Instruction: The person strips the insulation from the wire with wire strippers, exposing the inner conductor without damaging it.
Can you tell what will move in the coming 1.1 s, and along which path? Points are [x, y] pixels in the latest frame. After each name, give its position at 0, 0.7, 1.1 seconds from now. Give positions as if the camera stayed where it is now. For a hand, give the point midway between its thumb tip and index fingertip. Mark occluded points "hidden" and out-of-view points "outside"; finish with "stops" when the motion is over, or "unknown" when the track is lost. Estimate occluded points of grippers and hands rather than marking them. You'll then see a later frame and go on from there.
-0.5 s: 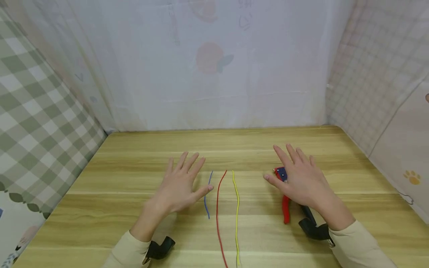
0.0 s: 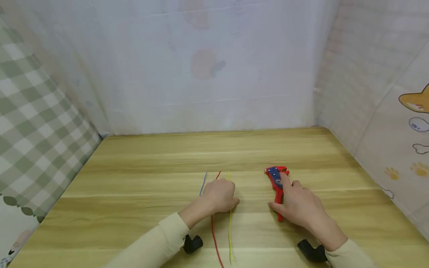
red and blue wire stripper: [281, 186] [292, 172] [282, 168]
yellow wire: [231, 214] [233, 173] [209, 164]
left hand: [236, 202] [241, 174] [221, 164]
right hand: [281, 191] [289, 178] [270, 177]

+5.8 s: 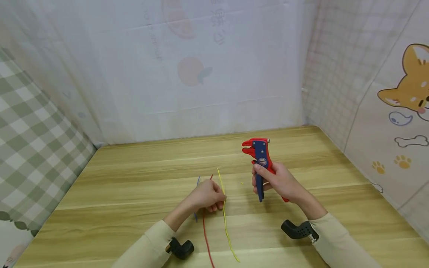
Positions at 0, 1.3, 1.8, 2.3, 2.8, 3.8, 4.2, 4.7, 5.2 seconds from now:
red and blue wire stripper: [263, 164] [259, 167] [258, 168] [258, 167] [255, 169] stops
yellow wire: [225, 213] [230, 216] [233, 218] stops
long red wire: [204, 224] [204, 224] [204, 224] [204, 224] [204, 225] [195, 226] [207, 226] [222, 226] [214, 227]
left hand: [229, 203] [233, 208] [236, 208] [219, 192] [204, 196] [204, 196] [210, 194] [215, 196] [216, 200]
right hand: [258, 171] [255, 174] [254, 175] [254, 175] [252, 176] stops

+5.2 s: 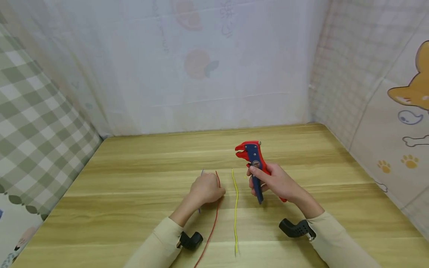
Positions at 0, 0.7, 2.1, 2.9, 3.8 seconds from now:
long red wire: [216, 220] [187, 201] [175, 194] stops
left hand: [219, 193] [217, 170] [217, 166] stops
right hand: [254, 173] [254, 176] [252, 181] stops

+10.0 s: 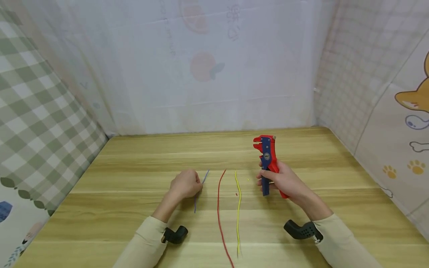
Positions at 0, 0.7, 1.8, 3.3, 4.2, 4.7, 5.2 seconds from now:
red and blue wire stripper: [269, 160] [258, 168] [255, 174] [254, 176] [254, 172] [259, 167] [264, 161]
short blue wire: [199, 191] [204, 168] [207, 168] [207, 169] [207, 170] [203, 178] [204, 190]
left hand: [200, 188] [214, 168] [219, 168] [219, 170] [219, 172] [212, 176] [210, 186]
right hand: [265, 168] [254, 177] [252, 187] [251, 187] [251, 185] [257, 173] [265, 163]

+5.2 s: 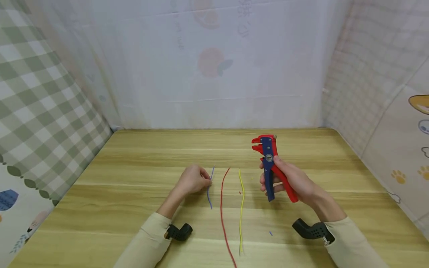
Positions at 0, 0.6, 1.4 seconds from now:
red and blue wire stripper: [270, 161] [278, 172] [276, 183]
right hand: [271, 162] [278, 174] [280, 190]

